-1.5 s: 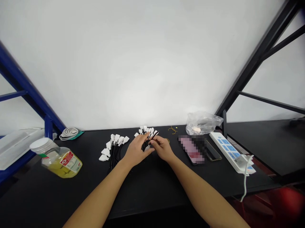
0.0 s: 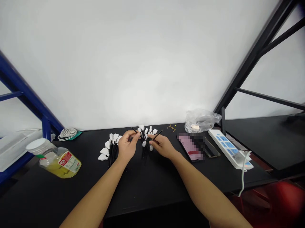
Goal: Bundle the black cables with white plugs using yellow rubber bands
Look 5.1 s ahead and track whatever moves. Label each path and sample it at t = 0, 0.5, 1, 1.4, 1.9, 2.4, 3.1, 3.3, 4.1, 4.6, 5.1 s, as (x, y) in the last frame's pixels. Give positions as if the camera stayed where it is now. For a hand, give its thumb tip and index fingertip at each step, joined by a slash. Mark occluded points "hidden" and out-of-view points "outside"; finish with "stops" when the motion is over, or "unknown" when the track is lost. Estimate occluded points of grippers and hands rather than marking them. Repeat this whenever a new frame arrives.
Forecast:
bunch of black cables with white plugs: (149, 141) (162, 135) (159, 137) (156, 138) (161, 139) (163, 138) (163, 138) (162, 138) (159, 140) stops
left hand: (140, 134)/(139, 134) (142, 145)/(150, 143) (143, 144)/(149, 144) (141, 135)/(142, 135) (144, 145)/(151, 142) (144, 148)/(151, 146) (142, 140)/(143, 137) (143, 139)/(143, 136) (155, 144)/(151, 145) (157, 152)/(156, 148) (156, 150)/(157, 147)
right hand: (150, 142)/(147, 138) (159, 133)/(162, 139) (156, 135)/(158, 141) (154, 139)/(151, 138) (158, 136)/(159, 139) (159, 135)/(160, 137) (158, 133)/(160, 139) (158, 134)/(159, 138) (154, 138)/(154, 141) (152, 142)/(156, 142) (156, 137)/(156, 140)

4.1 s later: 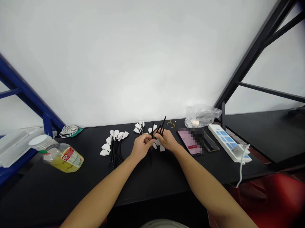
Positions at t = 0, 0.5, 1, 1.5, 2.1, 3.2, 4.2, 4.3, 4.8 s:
left hand: (155, 140)/(151, 140) (157, 147)/(156, 143) (156, 145)/(157, 142) (158, 146)/(156, 144) (158, 145)/(157, 143) (143, 140)/(150, 138) (137, 131)/(138, 129) (143, 134)/(145, 133) (152, 140)/(154, 141)
right hand: (154, 133)/(154, 136) (152, 137)/(156, 137) (156, 132)/(156, 136) (153, 137)/(156, 138) (155, 132)/(156, 135) (159, 128)/(160, 132) (156, 131)/(157, 133) (155, 132)/(158, 138) (151, 137)/(153, 137)

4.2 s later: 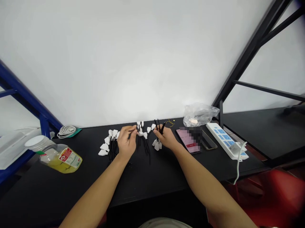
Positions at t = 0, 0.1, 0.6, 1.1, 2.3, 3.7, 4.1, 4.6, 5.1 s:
left hand: (135, 131)/(137, 128) (142, 133)/(144, 132) (151, 139)/(153, 141) (140, 141)/(146, 139) (147, 133)/(148, 133) (138, 138)/(141, 139) (140, 141)/(144, 143) (142, 143)/(150, 142) (142, 134)/(146, 132)
right hand: (155, 131)/(156, 133) (154, 132)/(157, 137) (150, 136)/(152, 136) (154, 131)/(155, 133) (149, 139)/(150, 139) (152, 133)/(154, 136) (152, 133)/(155, 136) (152, 133)/(154, 136) (152, 134)/(152, 135)

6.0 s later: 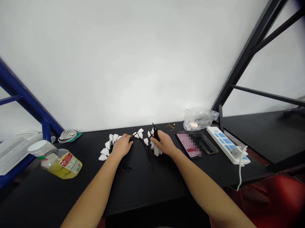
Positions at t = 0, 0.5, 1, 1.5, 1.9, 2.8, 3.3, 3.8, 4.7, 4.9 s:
bunch of black cables with white plugs: (156, 140) (155, 140) (155, 142) (159, 138) (159, 138) (158, 140) (162, 137) (160, 138) stops
left hand: (132, 139)/(133, 135) (145, 141)/(148, 142) (148, 142)/(151, 142) (139, 146)/(145, 146) (138, 148)/(140, 150) (155, 146)/(155, 146) (145, 147)/(151, 147) (144, 144)/(146, 145) (150, 144)/(153, 143) (141, 146)/(146, 147)
right hand: (152, 138)/(153, 139) (152, 140)/(151, 139) (153, 143)/(152, 143) (157, 135)/(157, 136) (157, 135)/(157, 135) (154, 136)/(155, 139) (159, 131)/(159, 132) (157, 133)/(156, 133) (156, 134)/(156, 138) (157, 133)/(157, 136)

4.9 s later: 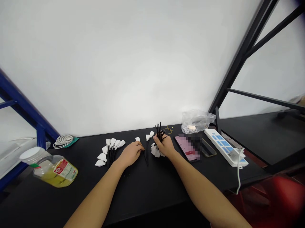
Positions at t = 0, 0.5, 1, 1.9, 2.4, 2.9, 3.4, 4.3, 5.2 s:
left hand: (139, 150)/(144, 151) (134, 152)/(141, 151) (135, 149)/(138, 151) (151, 148)/(155, 149) (151, 149)/(153, 146) (145, 151)/(147, 149) (139, 141)/(139, 142) (152, 151)/(151, 154) (146, 154)/(150, 152)
right hand: (155, 136)/(155, 140) (154, 137)/(154, 140) (154, 137)/(154, 139) (151, 141)/(152, 141) (154, 138)/(154, 140) (155, 136)/(157, 138) (156, 135)/(157, 138) (152, 145)/(151, 143) (154, 137)/(155, 141)

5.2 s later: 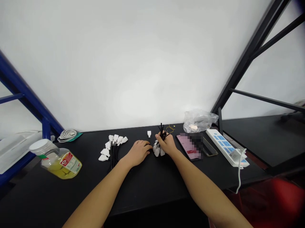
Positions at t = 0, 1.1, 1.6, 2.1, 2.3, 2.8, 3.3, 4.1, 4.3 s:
bunch of black cables with white plugs: (160, 141) (153, 144) (151, 145) (152, 146) (152, 147) (149, 153) (146, 145) (142, 145) (139, 143)
left hand: (148, 152)/(152, 149) (147, 136)/(146, 136) (150, 146)/(148, 132) (158, 152)/(156, 137) (159, 149)/(159, 139) (155, 150)/(154, 145) (152, 144)/(152, 136) (147, 137)/(146, 142) (144, 136)/(143, 140)
right hand: (157, 134)/(158, 139) (150, 139)/(149, 140) (147, 145)/(147, 144) (146, 145)/(147, 143) (146, 145)/(147, 139) (136, 145)/(139, 151) (138, 131)/(138, 138) (154, 134)/(154, 128) (163, 140)/(164, 138)

